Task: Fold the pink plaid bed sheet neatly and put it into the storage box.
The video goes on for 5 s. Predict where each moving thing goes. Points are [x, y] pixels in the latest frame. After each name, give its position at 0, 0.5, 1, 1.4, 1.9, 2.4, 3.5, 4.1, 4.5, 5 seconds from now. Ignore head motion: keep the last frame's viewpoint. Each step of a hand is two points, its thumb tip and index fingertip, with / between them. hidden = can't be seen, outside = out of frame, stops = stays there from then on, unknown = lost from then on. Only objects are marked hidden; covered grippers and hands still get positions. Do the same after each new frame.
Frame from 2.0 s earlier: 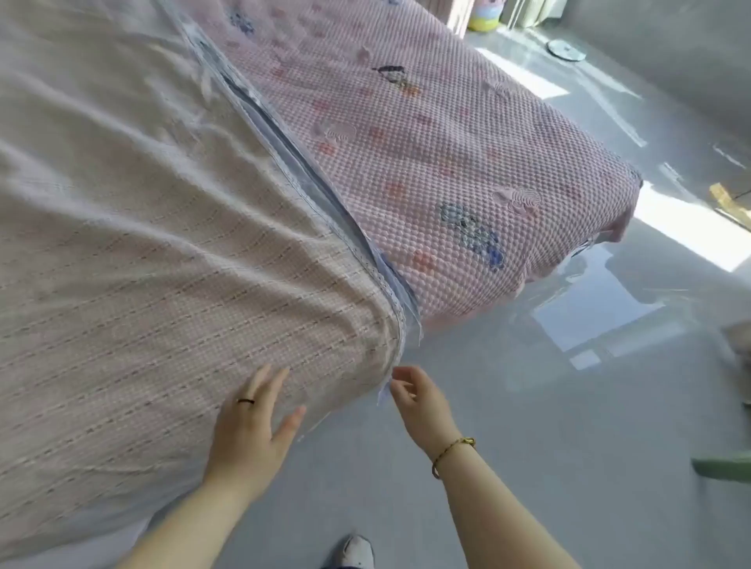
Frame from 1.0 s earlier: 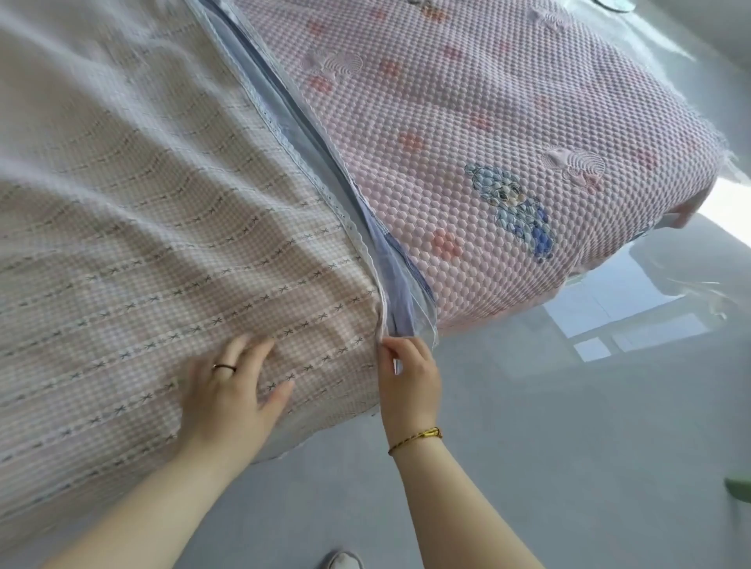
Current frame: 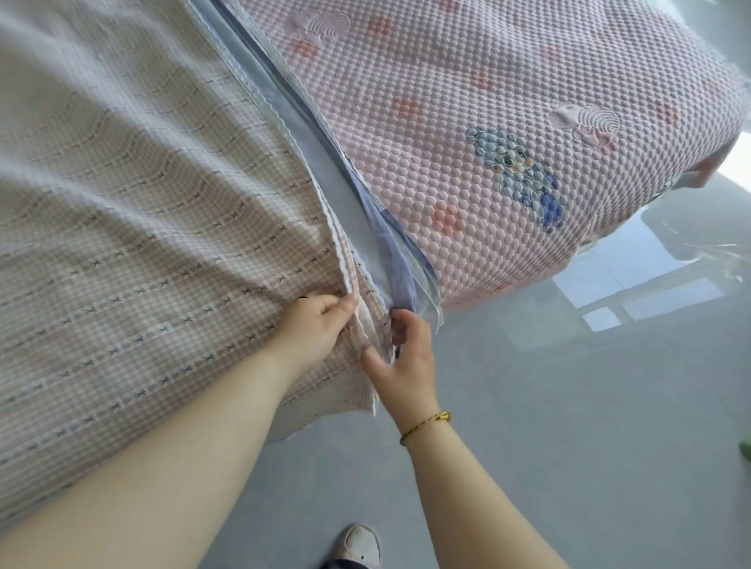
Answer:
pink plaid bed sheet: [135, 205] [138, 223] [113, 242] outside hidden hidden outside outside outside outside
left hand: [355, 292]/[351, 321] [338, 290]/[375, 312] [355, 323]/[369, 320] outside/[351, 427] outside/[140, 548] outside [69, 134]/[41, 161] outside outside outside
right hand: [360, 343]/[376, 310] [325, 388]/[339, 379] [355, 411]/[352, 406] [362, 412]/[336, 423] [180, 526]/outside [211, 391]/[156, 439] [163, 125]/[172, 83] [136, 71]/[149, 72] [206, 94]/[223, 108] outside

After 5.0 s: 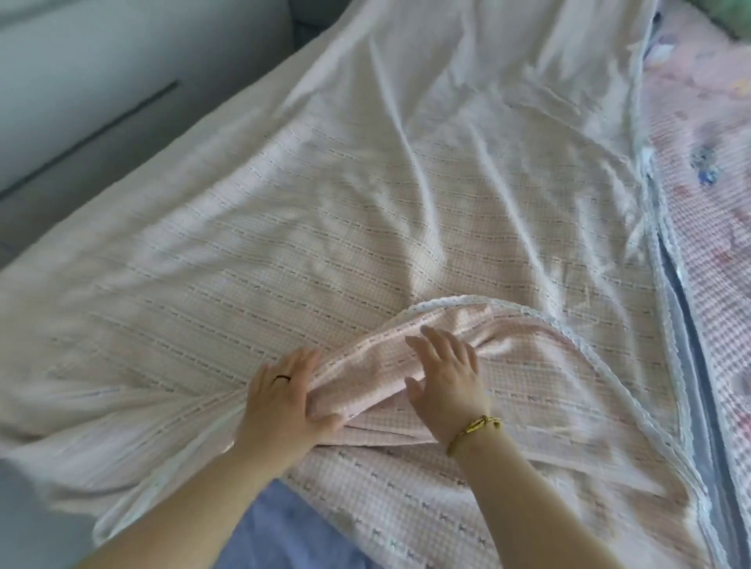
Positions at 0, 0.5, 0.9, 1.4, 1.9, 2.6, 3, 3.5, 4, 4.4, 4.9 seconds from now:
pink plaid bed sheet: [422, 223] [329, 212] [289, 192] [358, 137] [290, 137] [237, 121] [223, 121] [213, 133] [174, 149] [145, 159] [177, 180]
left hand: [352, 414]/[320, 336] [221, 446]/[212, 436] [143, 456]/[115, 451] [68, 169]/[59, 138] [76, 270]/[79, 259] [84, 160]/[93, 165] [61, 196]/[51, 212] [45, 241]/[55, 247] outside outside outside
right hand: [404, 362]/[401, 317] [247, 411]/[254, 395] [250, 336]/[242, 344] [326, 209]/[325, 203] [193, 243]/[204, 208] [161, 171]/[173, 169] [181, 161]/[181, 162] [156, 204]/[183, 183] [7, 316]/[52, 298] outside/[17, 318] [9, 359]/[14, 366]

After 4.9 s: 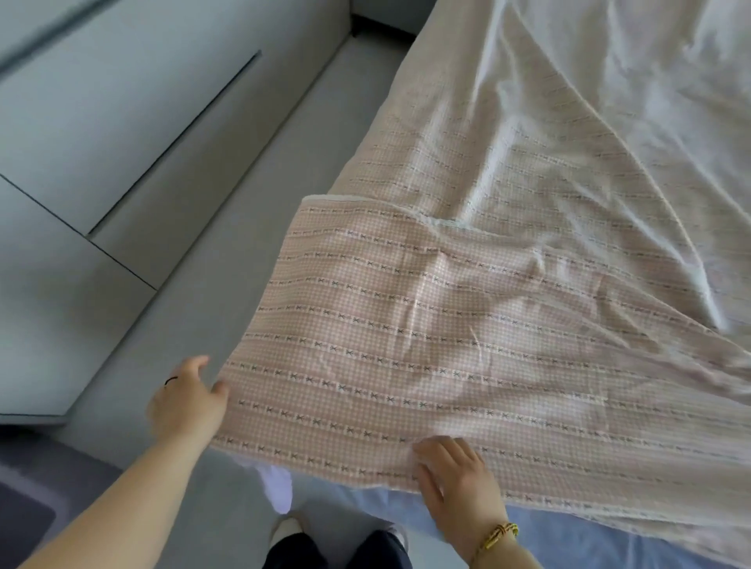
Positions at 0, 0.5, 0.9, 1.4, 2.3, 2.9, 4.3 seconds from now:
pink plaid bed sheet: [552, 235] [622, 224] [703, 235] outside outside outside [739, 283]
left hand: [221, 377]/[202, 358] [549, 373]/[531, 341] outside/[736, 325] outside outside outside outside
right hand: [419, 445]/[411, 449] [689, 488]/[660, 482] outside outside outside outside outside

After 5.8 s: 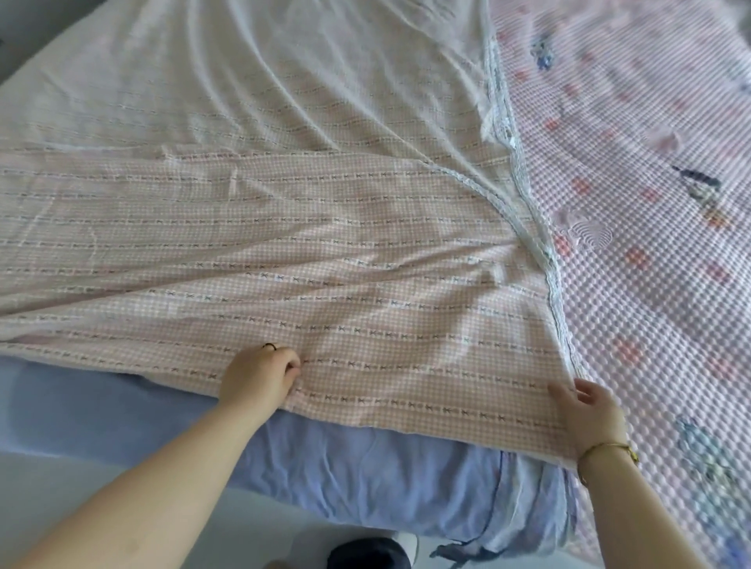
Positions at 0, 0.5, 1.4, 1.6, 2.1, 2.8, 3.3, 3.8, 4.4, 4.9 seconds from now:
pink plaid bed sheet: [276, 194] [269, 188] [283, 187] [297, 189] [331, 195] [293, 194] [269, 190] [246, 171] [149, 110] [35, 132]
left hand: [295, 358]/[292, 359] [290, 420]/[280, 432] [348, 426]/[338, 394] [370, 456]/[377, 431] [367, 464]/[378, 440] [448, 462]/[442, 461] [197, 348]/[181, 388] [153, 378]/[164, 386] outside outside
right hand: [549, 380]/[558, 378] [595, 417]/[590, 427] [573, 404]/[570, 404] [579, 408]/[567, 396] [563, 427]/[579, 452] [662, 422]/[658, 445] [616, 413]/[628, 458] [505, 413]/[539, 391] [191, 275]/[202, 242] outside

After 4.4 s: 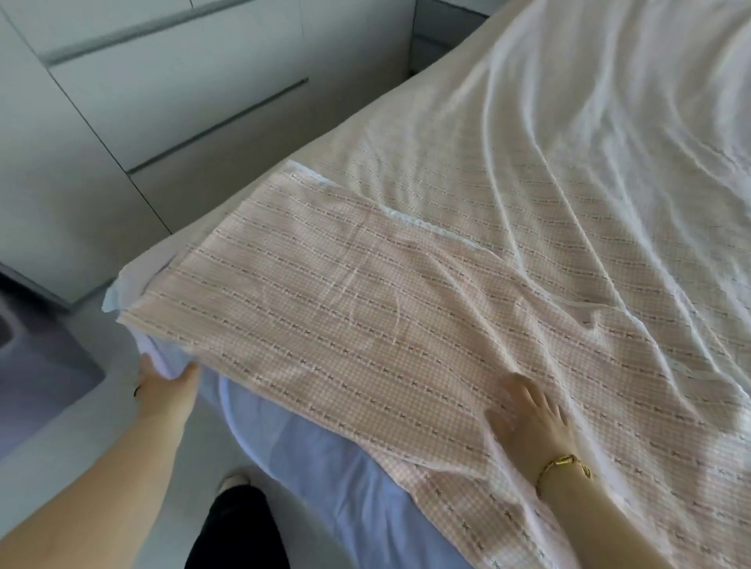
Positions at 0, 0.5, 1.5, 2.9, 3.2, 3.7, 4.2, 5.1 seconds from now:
pink plaid bed sheet: [516, 235] [377, 198] [367, 214] [428, 218] [438, 226] [429, 230] [446, 259] [447, 257]
left hand: [196, 357]/[154, 355] [157, 309]/[147, 292] [114, 216]/[106, 215] [242, 177]/[236, 179] [274, 151]/[267, 159] [203, 214]/[199, 222] [141, 259]/[128, 281] [130, 233]/[126, 236]
right hand: [486, 395]/[496, 359] [296, 222]/[314, 204] [305, 126]/[318, 128] [307, 240]/[328, 223] [299, 224]/[330, 211] [312, 263]/[336, 242] [256, 378]/[283, 364] [326, 400]/[305, 403]

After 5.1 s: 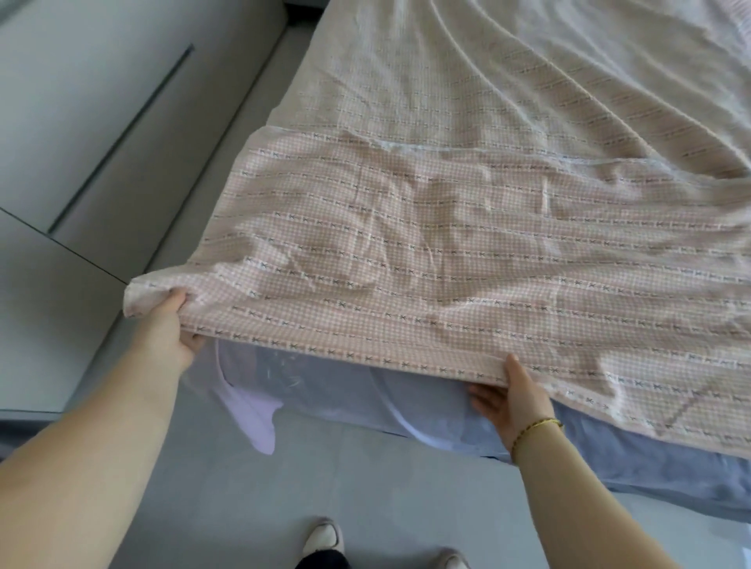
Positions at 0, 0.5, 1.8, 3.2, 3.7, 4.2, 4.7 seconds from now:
pink plaid bed sheet: [481, 176] [494, 105] [520, 148] [471, 127] [471, 127] [499, 146] [514, 166]
left hand: [183, 281]/[186, 285] outside/[35, 241] outside [423, 184]/[409, 178] [696, 180]/[672, 154] [683, 196]/[655, 171] [680, 183]/[674, 180]
right hand: [501, 348]/[486, 360] [587, 360]/[554, 387] outside [631, 206]/[626, 196] outside outside outside

